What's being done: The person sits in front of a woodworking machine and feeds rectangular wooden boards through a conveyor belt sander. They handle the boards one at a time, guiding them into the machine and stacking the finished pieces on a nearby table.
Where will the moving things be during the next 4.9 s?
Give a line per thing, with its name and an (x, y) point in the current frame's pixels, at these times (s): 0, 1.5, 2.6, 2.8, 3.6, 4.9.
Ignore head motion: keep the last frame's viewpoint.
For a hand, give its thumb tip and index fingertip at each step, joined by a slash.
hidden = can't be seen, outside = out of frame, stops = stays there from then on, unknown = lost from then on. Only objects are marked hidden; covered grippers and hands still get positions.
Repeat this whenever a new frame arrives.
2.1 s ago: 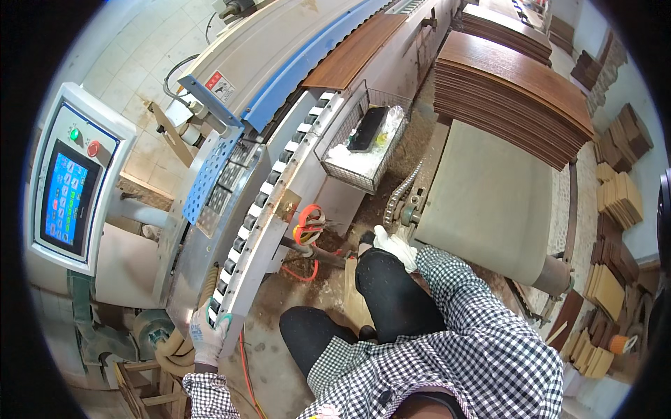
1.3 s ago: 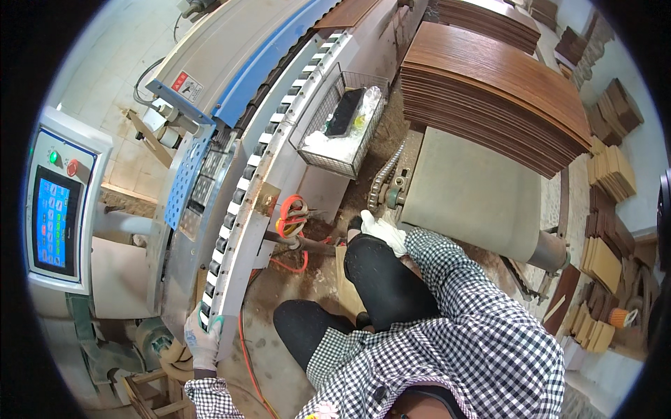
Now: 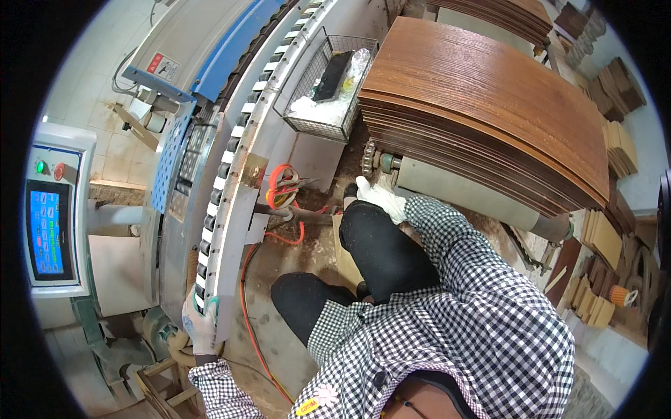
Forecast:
brown wood-grain board: (493, 92) (496, 106) (166, 349) (166, 327) (177, 24) (177, 24)
brown wood-grain board: hidden hidden (504, 119) (504, 119) (508, 139) (219, 302)
left hand: (213, 301)/(193, 287) (221, 280)/(199, 270) (220, 326)/(197, 330) (222, 308)/(196, 314) (221, 285)/(194, 282) (254, 351)/(220, 348)
right hand: (360, 180)/(357, 202) (553, 170)/(546, 156) (311, 219)/(295, 227) (369, 215)/(348, 216) (493, 167)/(508, 141) (289, 225)/(278, 233)

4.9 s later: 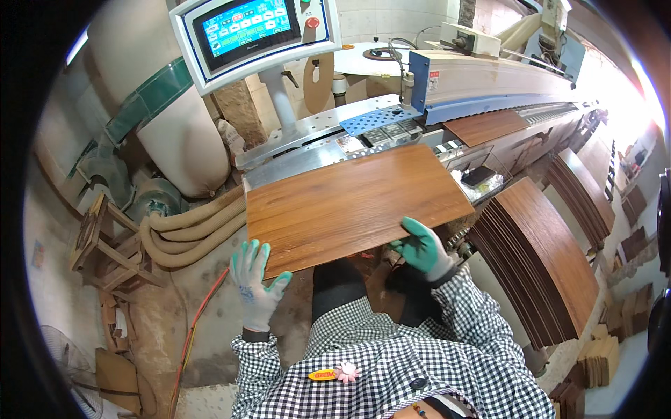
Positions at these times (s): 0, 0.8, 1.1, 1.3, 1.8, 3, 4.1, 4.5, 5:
brown wood-grain board: (354, 207) (330, 179) (333, 177) (335, 174) (336, 178) (375, 164) (468, 132) stops
brown wood-grain board: (551, 244) (551, 244) (551, 244) (551, 244) (551, 244) (543, 252) (374, 212) (320, 189) (337, 173)
left hand: (291, 274)/(265, 244) (261, 238)/(238, 216) (258, 238)/(238, 215) (258, 239)/(238, 216) (254, 240)/(238, 217) (306, 215)/(290, 190) (301, 284)/(274, 249) (268, 250)/(246, 227) (283, 227)/(264, 205)
right hand: (409, 220)/(397, 218) (436, 265)/(417, 258) (365, 378)/(322, 361) (337, 365)/(304, 349) (350, 346)/(321, 318) (560, 302)/(555, 294) (424, 260)/(424, 237) (402, 211)/(385, 208) (531, 257)/(549, 245)

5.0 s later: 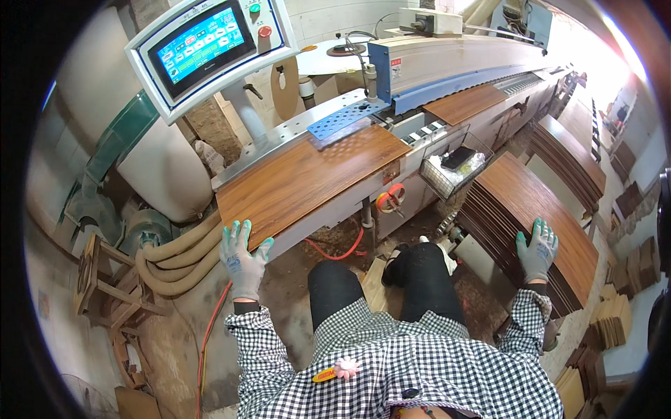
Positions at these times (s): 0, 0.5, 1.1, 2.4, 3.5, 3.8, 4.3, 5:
brown wood-grain board: (311, 180) (313, 183) (304, 196) (321, 179) (529, 84) stops
brown wood-grain board: (542, 216) (535, 226) (530, 228) (527, 231) (469, 203) (363, 216) (296, 192) (310, 179)
left hand: (268, 242)/(246, 223) (268, 240)/(245, 221) (272, 236)/(247, 219) (247, 256)/(231, 235) (327, 260)/(299, 221) (301, 295)/(267, 263) (256, 255)/(232, 237) (266, 240)/(243, 223)
right hand: (524, 232)/(541, 218) (496, 266)/(501, 254) (541, 262)/(539, 256) (556, 283)/(549, 272) (507, 278)/(521, 254) (420, 256)/(420, 225) (397, 201)/(382, 198) (519, 245)/(533, 229)

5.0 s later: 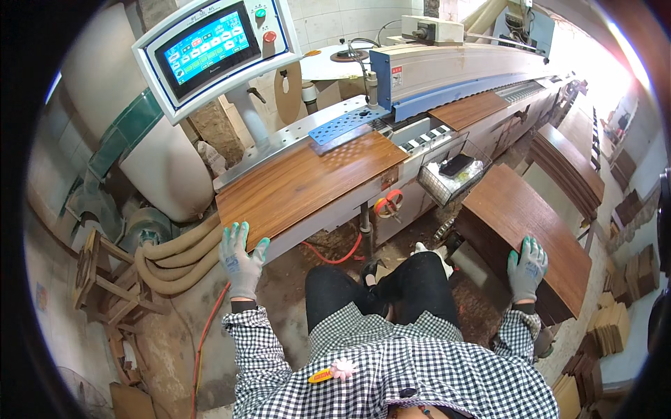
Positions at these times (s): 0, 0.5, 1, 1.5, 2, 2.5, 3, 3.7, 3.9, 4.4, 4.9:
brown wood-grain board: (309, 183) (307, 187) (304, 190) (306, 193) (310, 192) (319, 186) (353, 161) (522, 93) stops
brown wood-grain board: (529, 230) (520, 234) (518, 239) (519, 240) (517, 240) (518, 239) (518, 240) (361, 220) (324, 224) (302, 192) (307, 186)
left hand: (265, 242)/(243, 224) (265, 242)/(244, 224) (265, 244)/(245, 224) (247, 258)/(230, 239) (244, 258)/(229, 237) (258, 248)/(243, 227) (308, 217)/(291, 194) (302, 297)/(272, 264) (276, 301)/(247, 275) (262, 249)/(238, 231) (265, 245)/(242, 227)
right hand: (515, 252)/(530, 236) (537, 271)/(528, 265) (540, 278)/(532, 270) (539, 279)/(531, 270) (542, 281)/(534, 272) (552, 288)/(546, 275) (546, 292)/(548, 282) (423, 260)/(428, 230) (388, 242)/(379, 223) (454, 221)/(454, 206) (513, 247)/(528, 232)

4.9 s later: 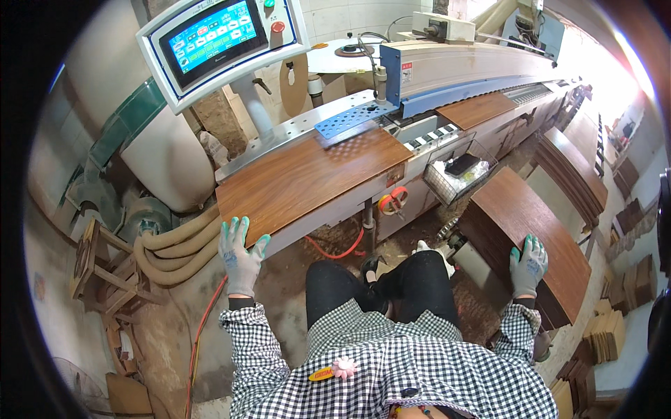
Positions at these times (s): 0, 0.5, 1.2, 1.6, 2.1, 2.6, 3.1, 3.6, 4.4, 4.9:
brown wood-grain board: (311, 180) (308, 181) (310, 189) (310, 191) (314, 190) (333, 177) (370, 155) (510, 106) stops
brown wood-grain board: (533, 235) (528, 236) (522, 245) (521, 245) (520, 244) (521, 244) (519, 245) (410, 210) (304, 188) (308, 182)
left hand: (266, 238)/(244, 219) (266, 237)/(244, 219) (251, 247)/(234, 227) (247, 248)/(228, 231) (247, 247)/(228, 228) (272, 232)/(249, 211) (314, 213)/(296, 187) (333, 283)/(304, 242) (263, 241)/(240, 224) (265, 239)/(243, 222)
right hand: (516, 249)/(531, 236) (526, 268)/(514, 261) (532, 280)/(525, 271) (532, 280)/(525, 271) (537, 283)/(529, 274) (549, 291)/(542, 281) (544, 298)/(546, 288) (476, 258)/(476, 242) (466, 222)/(465, 207) (517, 254)/(532, 243)

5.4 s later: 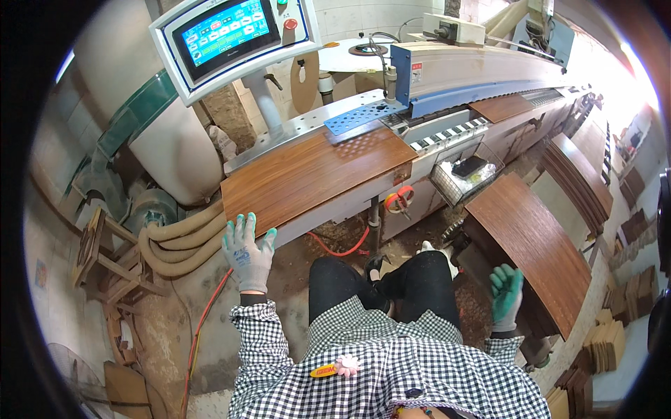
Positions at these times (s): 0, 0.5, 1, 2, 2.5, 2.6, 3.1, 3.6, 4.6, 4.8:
brown wood-grain board: (317, 178) (316, 178) (316, 182) (324, 180) (359, 159) (366, 156) (492, 111) stops
brown wood-grain board: (532, 245) (528, 250) (527, 249) (526, 250) (526, 250) (526, 252) (439, 212) (317, 203) (319, 176) (320, 176)
brown wood-grain board: hidden hidden hidden hidden hidden hidden (559, 257) (559, 257) (532, 243) (530, 243)
left hand: (270, 232)/(249, 215) (270, 232)/(250, 214) (257, 241)/(236, 224) (262, 236)/(235, 217) (307, 211)/(287, 187) (312, 210)/(296, 185) (338, 266)/(313, 226) (269, 275)/(244, 253) (274, 229)/(252, 211) (273, 229)/(252, 211)
right hand: (517, 274)/(508, 267) (532, 286)/(528, 279) (533, 286)/(528, 278) (549, 300)/(544, 291) (550, 302)/(546, 293) (548, 302)/(547, 292) (499, 270)/(498, 251) (390, 206)/(372, 206) (511, 261)/(524, 249) (496, 271)/(505, 259)

